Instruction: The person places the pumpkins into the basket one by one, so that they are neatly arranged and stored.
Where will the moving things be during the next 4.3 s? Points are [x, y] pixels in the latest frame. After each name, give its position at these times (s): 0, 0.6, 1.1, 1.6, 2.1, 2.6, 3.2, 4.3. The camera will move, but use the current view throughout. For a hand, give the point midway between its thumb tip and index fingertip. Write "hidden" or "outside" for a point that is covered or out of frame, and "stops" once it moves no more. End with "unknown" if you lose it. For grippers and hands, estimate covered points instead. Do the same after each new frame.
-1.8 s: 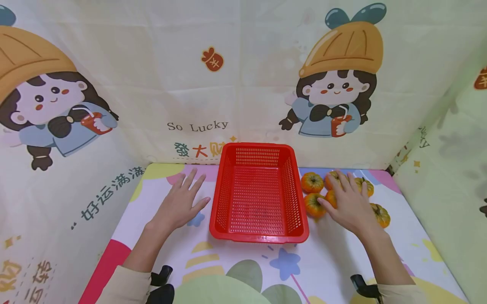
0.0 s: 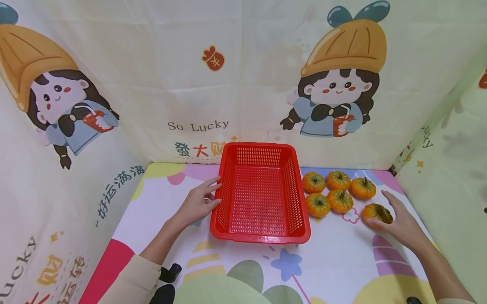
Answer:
small orange pumpkin: [376, 216] [376, 216] [375, 216] [375, 213] [365, 204] [344, 189] [317, 171] [270, 150]
right hand: [379, 206] [376, 213] [376, 215] [374, 214] [365, 205] [342, 189] [315, 171] [268, 150]

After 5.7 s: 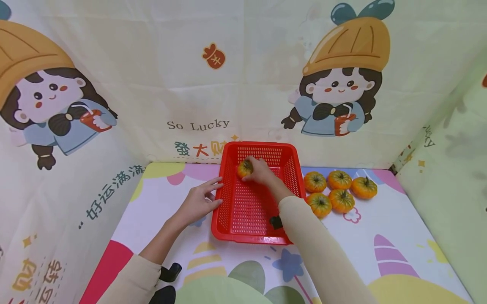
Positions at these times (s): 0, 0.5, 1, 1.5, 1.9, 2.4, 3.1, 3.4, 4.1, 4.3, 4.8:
right hand: [243, 170] [242, 168] [242, 168] [243, 167] [246, 160] [263, 151] [301, 166] [322, 176] [349, 195] [347, 198] [344, 200]

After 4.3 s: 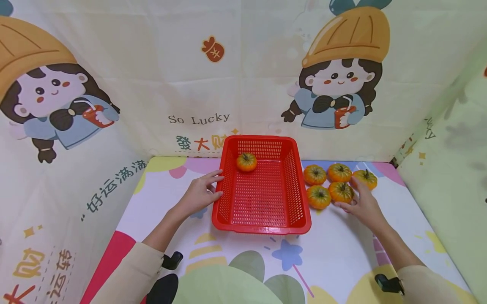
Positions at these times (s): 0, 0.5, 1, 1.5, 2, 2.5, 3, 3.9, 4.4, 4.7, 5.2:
small orange pumpkin: [341, 193] [341, 193] [341, 193] [347, 190] [345, 182] [331, 175] [309, 163] [281, 148] [272, 151] [268, 153] [269, 161]
right hand: [346, 191] [344, 193] [343, 194] [349, 192] [347, 183] [333, 175] [311, 164] [281, 149] [272, 152] [269, 154] [270, 159]

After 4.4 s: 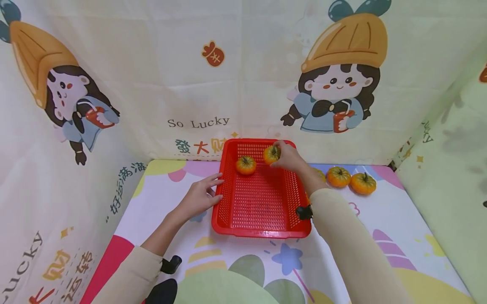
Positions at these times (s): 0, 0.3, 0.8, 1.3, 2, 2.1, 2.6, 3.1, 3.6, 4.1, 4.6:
small orange pumpkin: [272, 155] [269, 157] [269, 164] stops
right hand: [272, 156] [269, 158] [270, 162] [270, 165] [272, 156] [273, 153] [283, 146] [300, 160] [318, 185] [320, 196] [316, 200]

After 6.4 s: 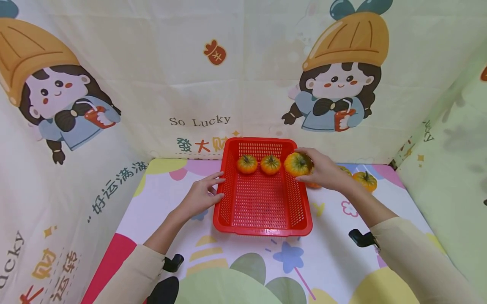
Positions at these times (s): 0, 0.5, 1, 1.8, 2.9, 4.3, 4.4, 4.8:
small orange pumpkin: [298, 165] [273, 163] [257, 171] [248, 182] stops
right hand: [296, 165] [271, 164] [254, 173] [246, 183] [242, 183] [295, 158] [302, 158] [315, 167]

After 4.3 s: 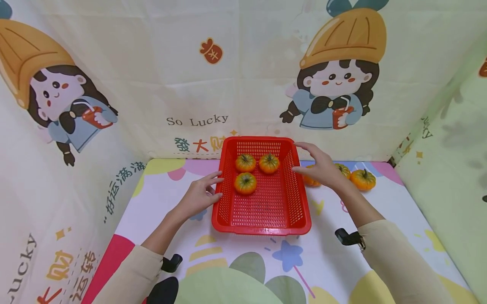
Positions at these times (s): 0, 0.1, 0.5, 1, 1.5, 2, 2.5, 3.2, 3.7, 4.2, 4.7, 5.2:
small orange pumpkin: [311, 177] [311, 177] [311, 177] [312, 175] [312, 175] [312, 176] [313, 173] [313, 162] [292, 168] [275, 171] [267, 178] [264, 183]
right hand: [293, 157] [301, 157] [313, 166] [312, 170] [312, 175] [313, 175] [315, 171] [314, 160] [292, 169] [275, 173] [267, 180] [266, 186]

